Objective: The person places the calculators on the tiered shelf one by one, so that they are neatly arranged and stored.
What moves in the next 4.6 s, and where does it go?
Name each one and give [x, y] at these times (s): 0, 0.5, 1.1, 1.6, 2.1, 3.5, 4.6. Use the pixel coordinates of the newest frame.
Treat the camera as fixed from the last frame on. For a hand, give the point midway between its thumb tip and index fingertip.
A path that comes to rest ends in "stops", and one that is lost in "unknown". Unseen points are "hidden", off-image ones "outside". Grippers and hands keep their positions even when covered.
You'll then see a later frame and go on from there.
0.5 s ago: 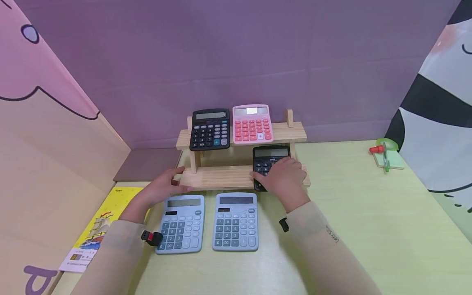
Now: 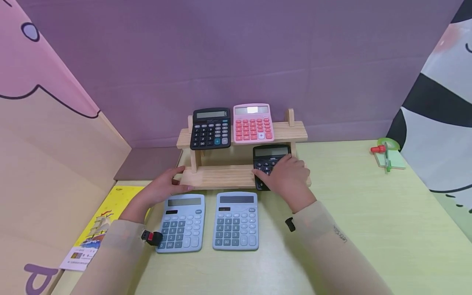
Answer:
left hand: [185, 176] [179, 176] [165, 193] [172, 219] [178, 222] [178, 224] [178, 217]
right hand: [266, 166] [274, 165] [297, 159] [301, 163] [299, 165] [295, 169] [295, 170]

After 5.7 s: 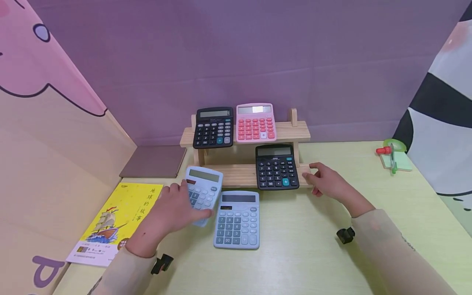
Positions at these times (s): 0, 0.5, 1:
light blue calculator: [200, 195] [214, 182] [219, 169]
left hand: [193, 195] [206, 181] [213, 171]

